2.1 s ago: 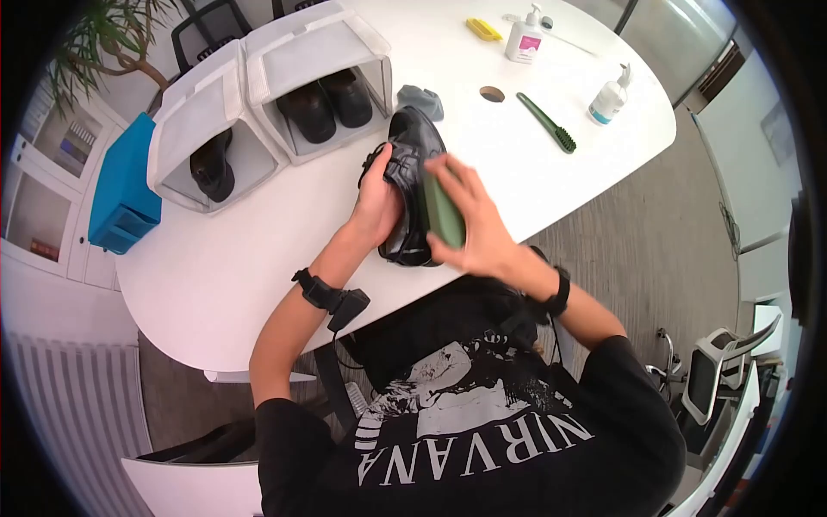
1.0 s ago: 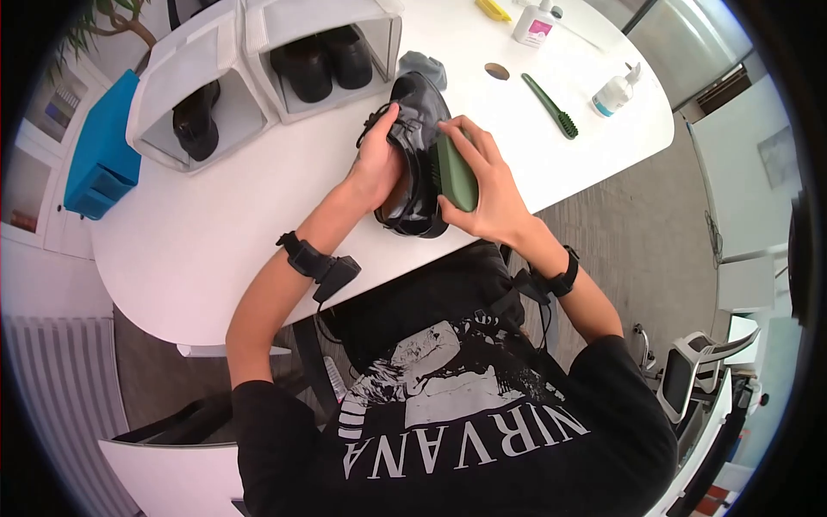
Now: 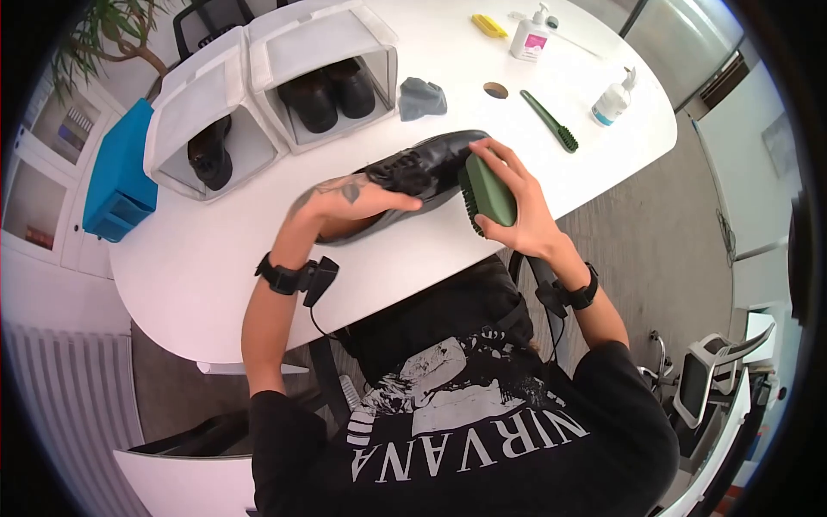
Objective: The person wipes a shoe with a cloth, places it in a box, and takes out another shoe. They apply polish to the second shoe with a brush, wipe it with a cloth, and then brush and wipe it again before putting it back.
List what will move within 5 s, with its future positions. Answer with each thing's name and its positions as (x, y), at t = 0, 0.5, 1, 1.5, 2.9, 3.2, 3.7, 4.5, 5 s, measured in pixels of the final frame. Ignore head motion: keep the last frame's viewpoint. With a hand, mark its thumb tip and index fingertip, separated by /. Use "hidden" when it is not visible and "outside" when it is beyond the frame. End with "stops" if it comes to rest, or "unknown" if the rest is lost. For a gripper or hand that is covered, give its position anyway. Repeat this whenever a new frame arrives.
black leather lace-up shoe: (407, 174) (392, 176) (395, 176) (394, 178) (430, 221) (411, 245) (403, 246) (403, 249) (396, 260)
green oval shoe brush: (488, 194) (426, 165) (439, 157) (459, 148) (479, 207) (402, 200) (395, 197) (392, 215) (377, 226)
left hand: (418, 205)/(408, 196) (398, 195)/(376, 182) (400, 203)/(371, 190) (398, 200)/(359, 190) (401, 254)/(402, 218) (368, 277)/(391, 251) (369, 275)/(381, 257) (369, 269)/(379, 254) (370, 269)/(387, 255)
right hand: (479, 222)/(471, 149) (421, 192)/(410, 133) (430, 179)/(434, 122) (449, 174)/(453, 120) (482, 245)/(445, 173) (412, 233)/(368, 170) (407, 222)/(363, 168) (405, 246)/(356, 188) (395, 254)/(339, 204)

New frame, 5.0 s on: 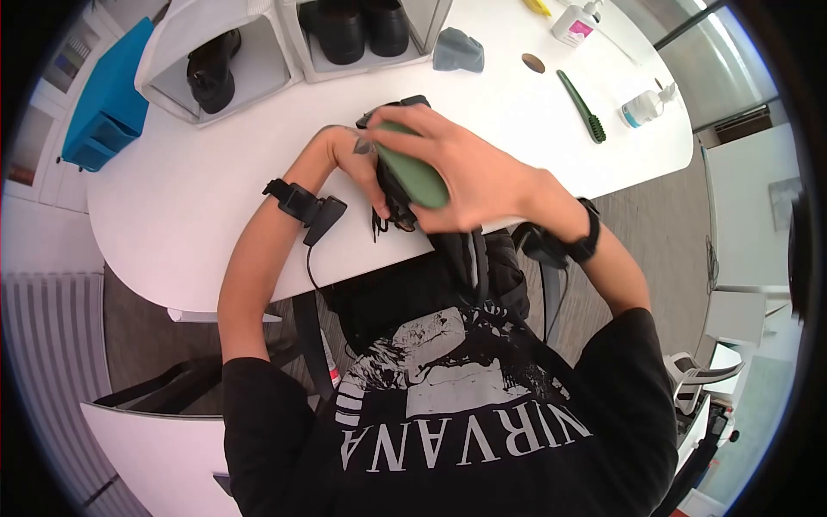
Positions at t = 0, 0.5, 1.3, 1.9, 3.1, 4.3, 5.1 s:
black leather lace-up shoe: (411, 213) (421, 206) (432, 199) (423, 172) (446, 195) (445, 202) (442, 200)
green oval shoe brush: (412, 171) (439, 159) (394, 94) (464, 257) (371, 107) (433, 119) (455, 134)
left hand: (380, 220)/(400, 207) (385, 214)/(394, 205) (386, 220)/(407, 199) (401, 212)/(416, 202) (413, 220)/(405, 202) (410, 219)/(421, 198) (412, 216)/(420, 207)
right hand: (425, 206)/(372, 136) (441, 203)/(413, 126) (386, 129)/(379, 66) (468, 291)/(434, 216) (340, 113)/(347, 116) (432, 155)/(413, 81) (456, 166)/(433, 90)

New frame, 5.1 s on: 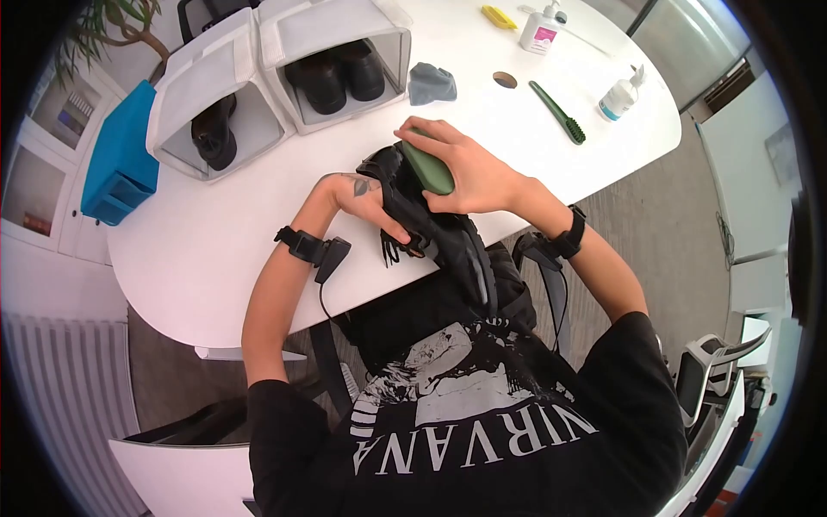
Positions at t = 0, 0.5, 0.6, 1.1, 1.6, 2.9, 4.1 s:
black leather lace-up shoe: (429, 226) (427, 222) (428, 225) (421, 169) (414, 162) (416, 155) (426, 156)
green oval shoe brush: (426, 165) (468, 220) (469, 233) (474, 157) (453, 135) (487, 142) (524, 151)
left hand: (403, 244)/(411, 235) (404, 241)/(416, 233) (405, 242)/(416, 233) (419, 159)/(430, 153) (408, 130)/(431, 136) stops
right hand: (432, 194)/(401, 130) (476, 255)/(432, 185) (475, 264)/(430, 193) (472, 187)/(452, 119) (446, 161)/(437, 97) (477, 163)/(480, 101) (514, 169)/(518, 112)

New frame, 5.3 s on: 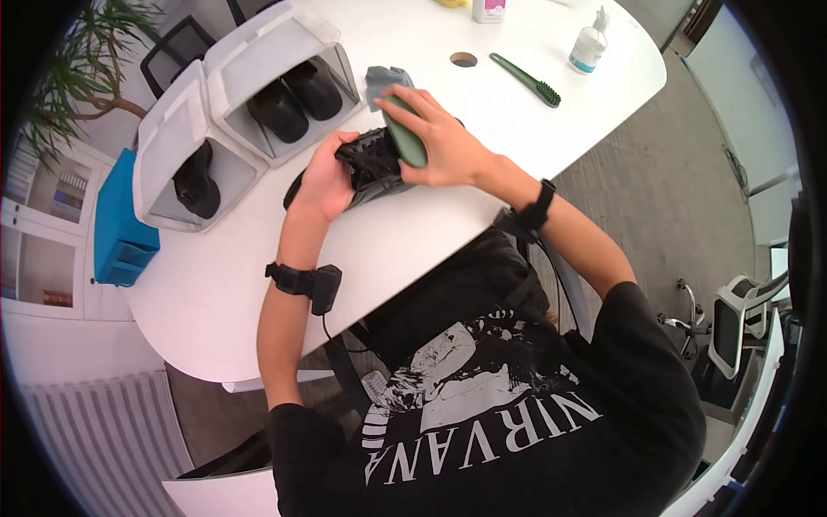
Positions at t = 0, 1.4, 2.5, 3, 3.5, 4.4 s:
green oval shoe brush: (404, 134) (437, 183) (431, 175) (422, 173) (401, 164) (393, 153)
left hand: (350, 133)/(379, 136) (348, 129)/(379, 132) (342, 124)/(362, 129) (345, 120)/(368, 127) (359, 139)/(370, 140) (337, 120)/(362, 119)
right hand: (405, 164)/(378, 101) (436, 209)/(407, 150) (433, 201)/(404, 145) (421, 200)/(398, 141) (392, 186)/(389, 121) (383, 183)/(387, 115)

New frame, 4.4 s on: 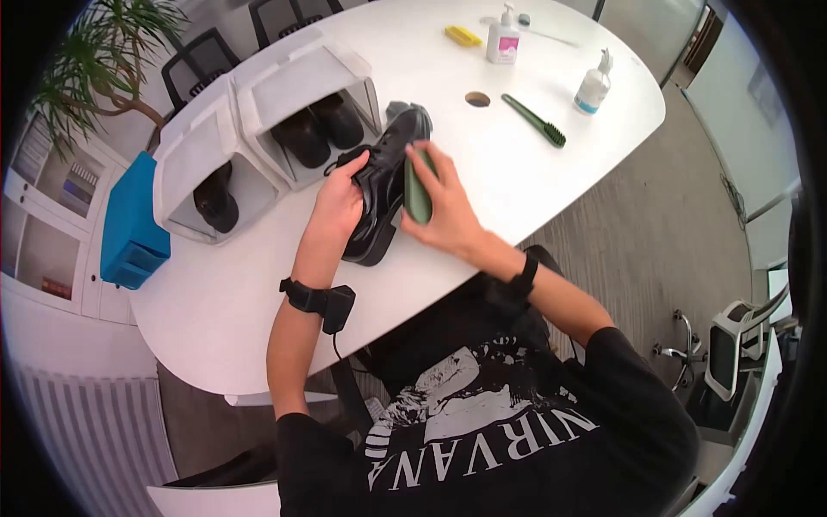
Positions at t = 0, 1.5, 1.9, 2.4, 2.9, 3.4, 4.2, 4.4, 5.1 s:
black leather lace-up shoe: (382, 184) (377, 195) (376, 208) (368, 209) (368, 209) (368, 209) (364, 214) stops
green oval shoe brush: (417, 186) (477, 181) (481, 154) (487, 153) stops
grey-blue cloth: (399, 110) (399, 110) (399, 110) (399, 110) (396, 122) (395, 140) (395, 184) stops
left hand: (364, 151)/(387, 152) (362, 185)/(367, 187) (359, 203)/(328, 212) (231, 276)/(243, 256) (205, 514)/outside unknown
right hand: (406, 213)/(414, 151) (477, 205)/(469, 145) (487, 176)/(473, 132) (437, 141)/(429, 117) (408, 130)/(398, 116) unknown

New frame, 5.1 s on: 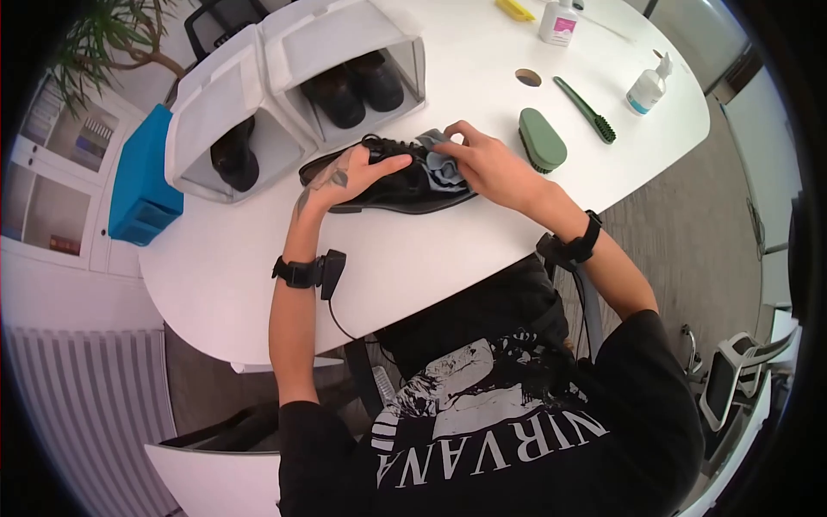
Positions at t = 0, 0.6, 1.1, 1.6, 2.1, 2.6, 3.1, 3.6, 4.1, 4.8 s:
black leather lace-up shoe: (393, 182) (396, 181) (395, 180) (396, 181) (395, 182) (397, 182) (400, 182) (399, 181) (400, 181) (426, 190)
grey-blue cloth: (442, 163) (454, 148) (455, 179) (454, 178) (447, 177) (466, 180) (450, 166) (459, 160) (459, 193) (394, 141)
left hand: (406, 161)/(369, 179) (408, 160)/(359, 177) (408, 160)/(381, 176) (402, 162)/(373, 177) (410, 157)/(374, 178) (407, 159)/(360, 179) (407, 161)/(359, 179) (407, 159)/(360, 177) (409, 148)/(384, 168) (399, 218)/(408, 197)
right hand: (464, 165)/(441, 154) (464, 164)/(448, 148) (453, 179)/(445, 166) (472, 189)/(459, 175) (450, 169)/(427, 151) (485, 190)/(448, 169) (470, 167)/(454, 159) (474, 163)/(457, 157) (479, 198)/(458, 189) (402, 136)/(387, 134)

